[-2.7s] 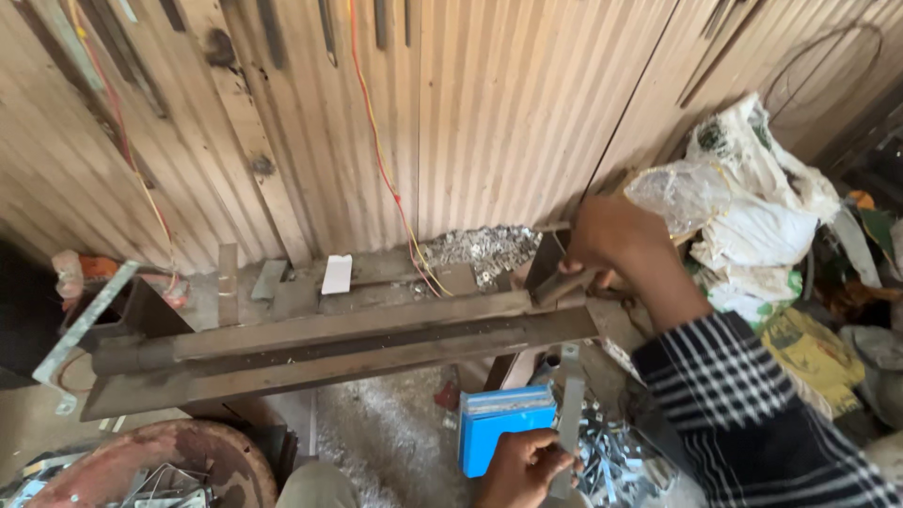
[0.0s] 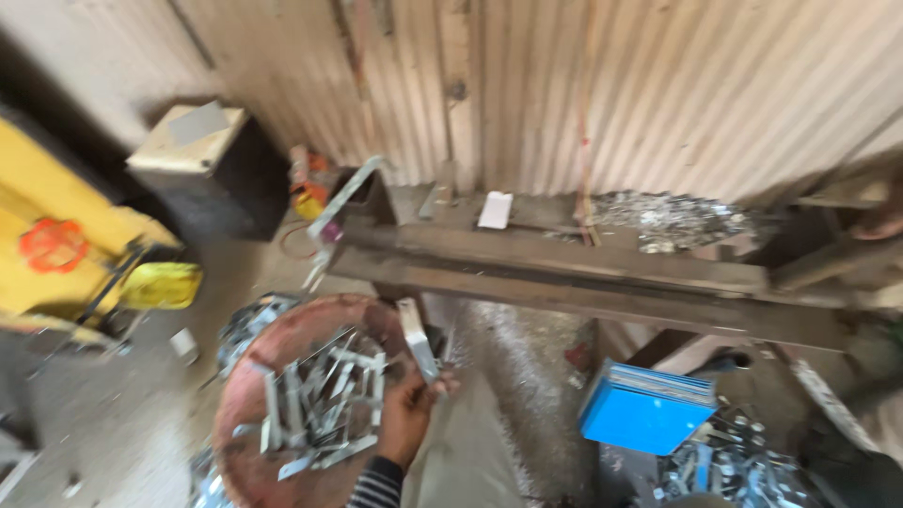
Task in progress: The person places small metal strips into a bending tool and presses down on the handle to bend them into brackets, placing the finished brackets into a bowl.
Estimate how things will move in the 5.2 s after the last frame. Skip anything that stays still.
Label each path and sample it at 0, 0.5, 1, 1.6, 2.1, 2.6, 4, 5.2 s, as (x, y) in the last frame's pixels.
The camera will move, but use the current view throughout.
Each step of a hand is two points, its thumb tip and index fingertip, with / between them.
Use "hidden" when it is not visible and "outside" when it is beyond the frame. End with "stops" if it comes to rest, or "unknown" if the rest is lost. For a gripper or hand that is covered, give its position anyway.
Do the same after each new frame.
bending tool lever handle: (825, 264) (809, 263) (814, 261) (820, 295) (771, 355) (801, 265) (809, 277) (808, 295)
bent metal strip: (418, 341) (674, 357) (691, 334) (685, 328) (691, 338) (763, 385) (686, 324) (697, 380)
left hand: (441, 386)/(448, 378) (647, 392)/(667, 396) (663, 359)/(674, 356) (669, 353)/(674, 352) (688, 420)/(690, 411) (724, 366)/(760, 365) (676, 349)/(680, 338) (690, 401)/(694, 390)
right hand: (827, 231)/(848, 218) (833, 243)/(864, 243) (836, 238)/(862, 227) (825, 305)/(860, 293) (760, 400)/(790, 404) (814, 260)/(830, 263) (840, 260)/(859, 264) (837, 281)/(865, 272)

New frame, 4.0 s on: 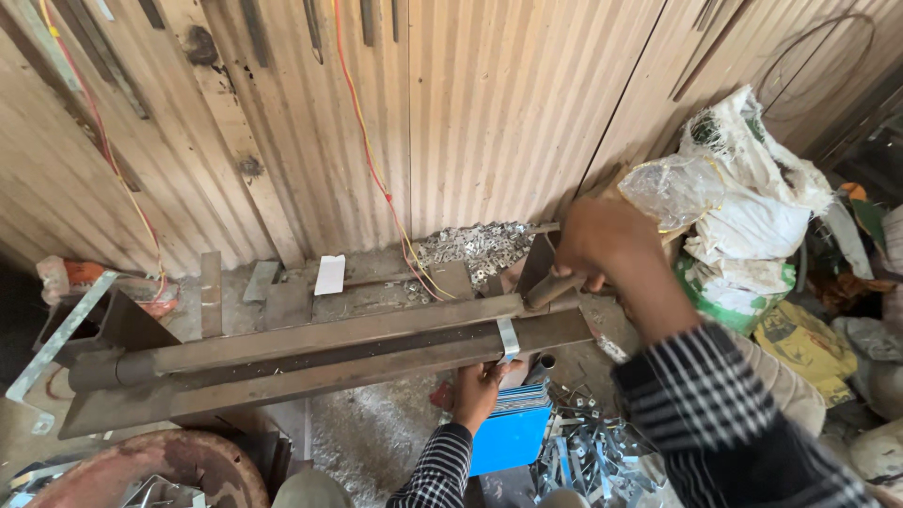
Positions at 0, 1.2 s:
bent metal strip: (508, 340) (522, 389)
left hand: (506, 364)/(507, 354) (521, 410)/(523, 399)

